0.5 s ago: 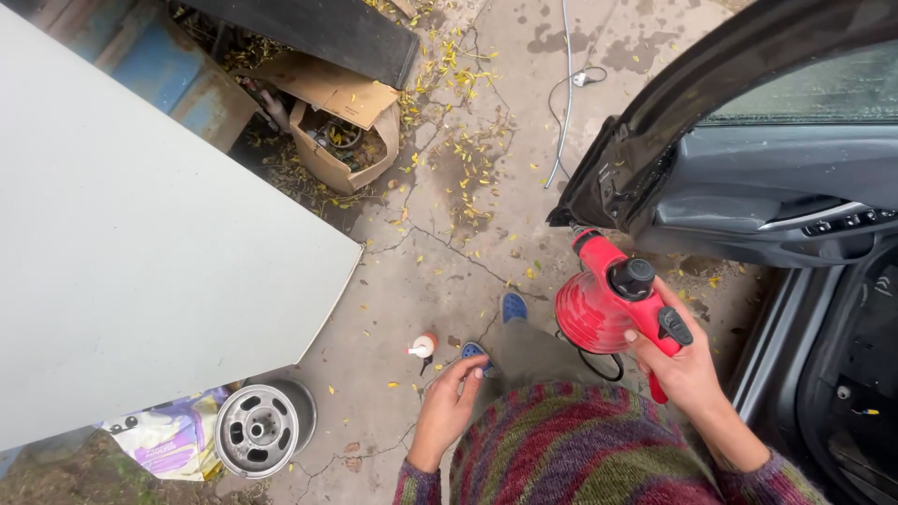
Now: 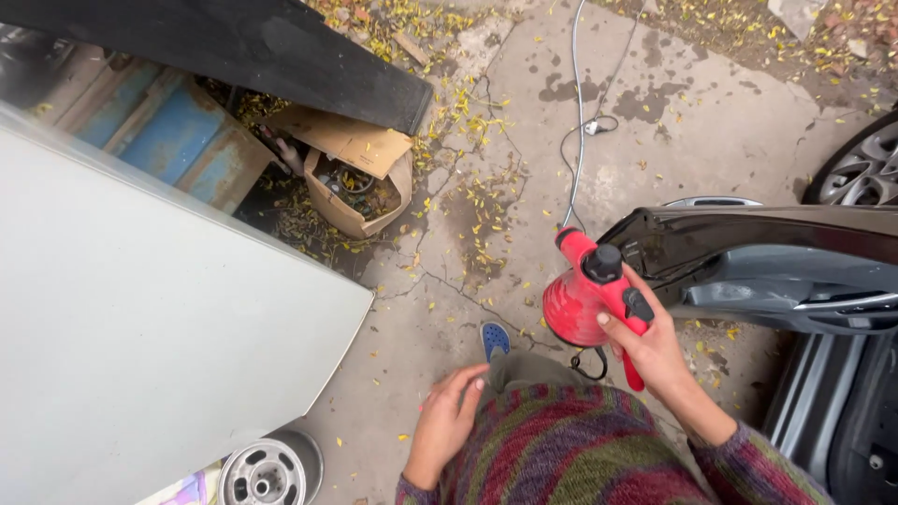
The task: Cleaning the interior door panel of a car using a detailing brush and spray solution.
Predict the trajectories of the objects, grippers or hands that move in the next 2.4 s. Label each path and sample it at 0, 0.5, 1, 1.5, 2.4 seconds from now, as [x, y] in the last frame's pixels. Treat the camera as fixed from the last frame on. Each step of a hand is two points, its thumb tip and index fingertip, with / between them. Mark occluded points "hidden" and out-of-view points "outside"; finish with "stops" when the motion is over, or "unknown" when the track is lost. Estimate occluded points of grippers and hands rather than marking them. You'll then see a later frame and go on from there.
red handheld steam cleaner: [592, 295] [615, 276] [567, 316] [548, 347] [657, 355]
left hand: [482, 384]/[486, 369] [521, 358]/[528, 346] [480, 363]/[511, 366] [435, 344]/[452, 350] [518, 323]/[515, 326]
right hand: [602, 319]/[620, 265] [619, 303]/[646, 251] [567, 340]/[605, 300] [537, 369]/[588, 343] [648, 375]/[676, 359]

